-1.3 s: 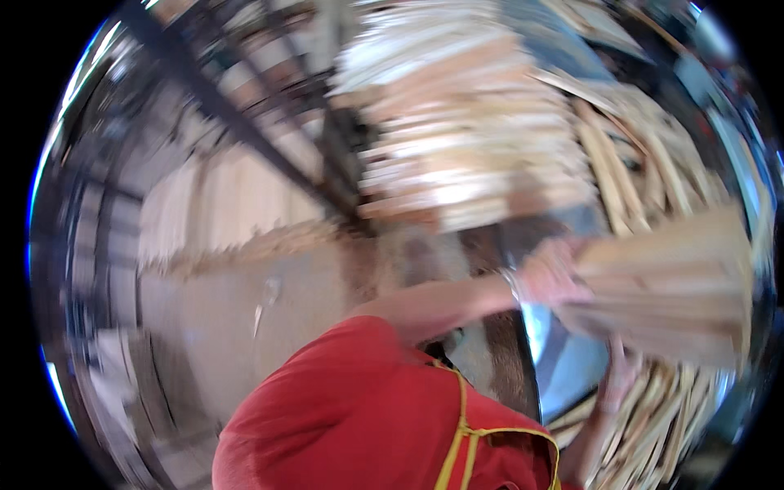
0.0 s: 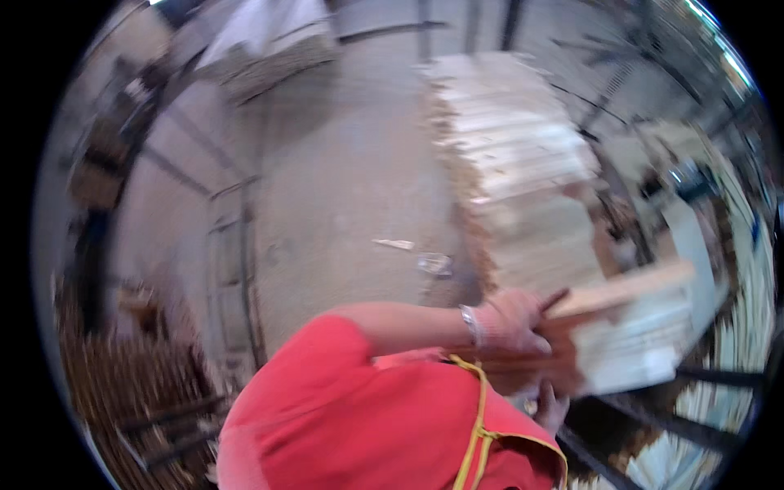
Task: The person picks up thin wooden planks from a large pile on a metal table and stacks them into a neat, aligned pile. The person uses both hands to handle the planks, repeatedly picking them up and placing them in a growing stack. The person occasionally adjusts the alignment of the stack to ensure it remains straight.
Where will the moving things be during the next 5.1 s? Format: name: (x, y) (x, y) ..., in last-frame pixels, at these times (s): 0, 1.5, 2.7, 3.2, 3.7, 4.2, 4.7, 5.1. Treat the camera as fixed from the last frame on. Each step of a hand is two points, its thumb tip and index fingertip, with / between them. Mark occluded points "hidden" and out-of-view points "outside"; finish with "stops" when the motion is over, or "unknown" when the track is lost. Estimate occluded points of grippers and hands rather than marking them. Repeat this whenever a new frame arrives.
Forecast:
bundle of thin wooden planks: (588, 337) (545, 238) hidden hidden hidden hidden hidden hidden
left hand: (537, 347)/(557, 284) (537, 242)/(560, 218) (592, 450)/(589, 443) outside/(572, 488) outside outside outside outside
right hand: (540, 383)/(552, 374) (509, 362)/(514, 363) outside outside outside outside outside (300, 487)/(287, 461)

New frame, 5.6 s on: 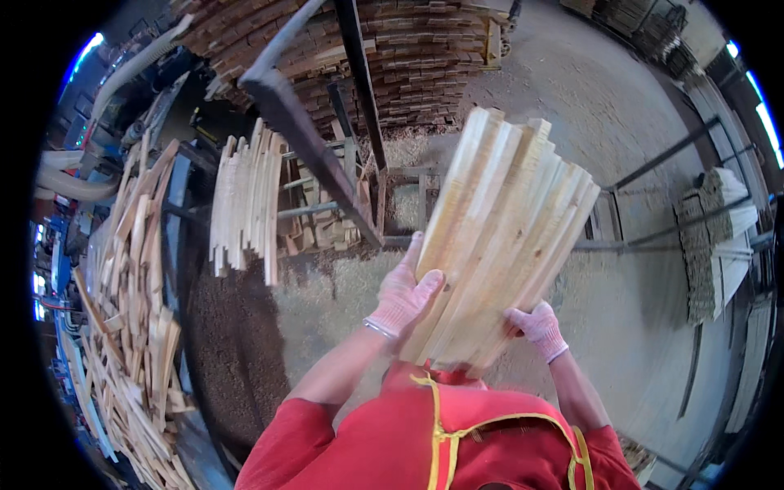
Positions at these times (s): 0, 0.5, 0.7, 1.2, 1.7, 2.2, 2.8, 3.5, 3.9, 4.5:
bundle of thin wooden planks: (496, 239) (446, 189) (418, 198) stops
left hand: (444, 276)/(412, 231) (421, 189)/(405, 187) (403, 198)/(387, 208) (423, 263)/(404, 249) (422, 420)/(406, 425) (430, 488)/outside outside outside outside outside
right hand: (502, 311)/(508, 304) (466, 213)/(473, 217) (440, 213)/(445, 214) (464, 255)/(465, 250) (570, 186)/(461, 79) unknown

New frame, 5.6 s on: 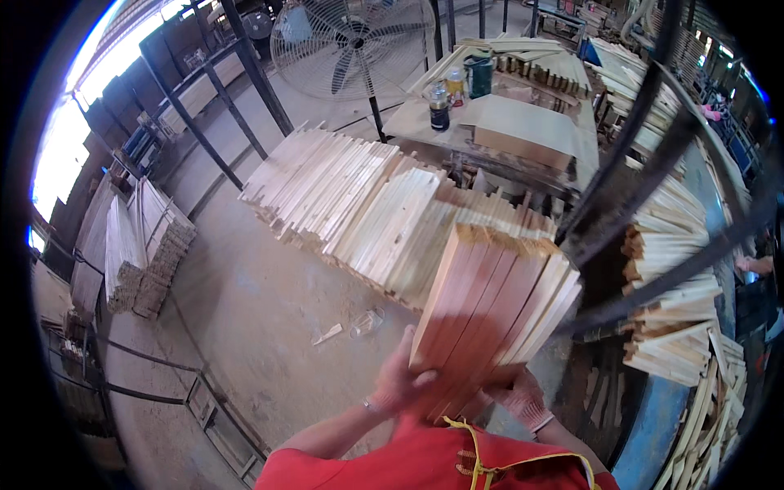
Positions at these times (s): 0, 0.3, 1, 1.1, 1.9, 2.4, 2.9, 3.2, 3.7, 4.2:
bundle of thin wooden planks: (484, 318) (462, 242) (420, 237) (429, 235) hidden hidden hidden hidden hidden hidden
pale wooden plank: hidden hidden hidden hidden hidden outside (665, 404) (669, 376) hidden hidden
tan wooden plank: outside outside outside outside outside outside outside outside (673, 403) hidden
golden wooden plank: outside outside outside outside outside outside outside outside outside (689, 450)
left hand: (439, 373)/(412, 326) (440, 255)/(418, 237) (382, 202)/(369, 190) (371, 202)/(358, 192) (514, 410)/(533, 385) (588, 451)/(603, 438) (630, 400)/(640, 387) (635, 392)/(656, 376) (643, 411)/(652, 396) (641, 443)/(660, 416)
right hand: (486, 389)/(495, 380) (472, 287)/(485, 284) (439, 307)/(461, 295) (440, 319)/(460, 304) outside outside outside outside (679, 454)/(694, 450) (697, 458)/(717, 445)

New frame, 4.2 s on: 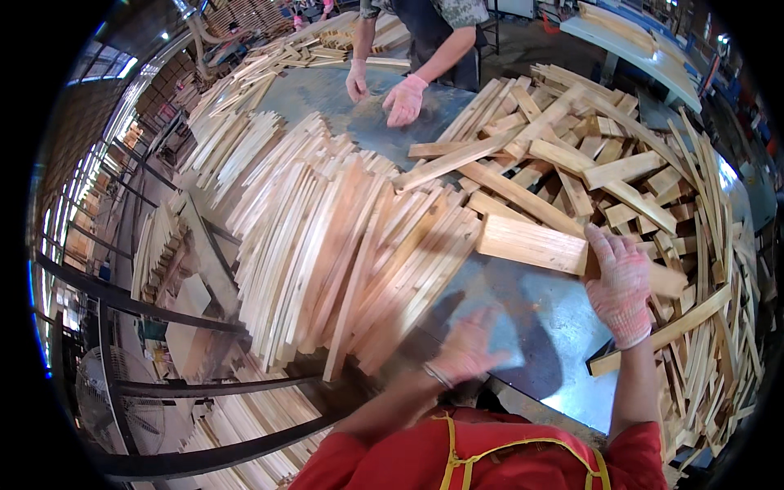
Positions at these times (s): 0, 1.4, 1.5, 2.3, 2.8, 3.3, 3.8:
light brown wooden plank: (523, 198) (558, 198) (556, 215) hidden hidden hidden hidden
pinkish wooden plank: hidden hidden hidden (564, 317) (464, 280) hidden hidden
left hand: (502, 351)/(488, 303) (439, 329)/(432, 292) (446, 330)/(437, 291) (483, 331)/(481, 302) (429, 330)/(424, 303) (523, 353)/(532, 316) (610, 377)/(609, 362)
right hand: (590, 273)/(594, 227) (547, 289)/(551, 280) (532, 295)/(535, 285) (517, 364)/(512, 355) (621, 430)/(630, 427) (686, 401)/(702, 396) (669, 368)/(692, 353)

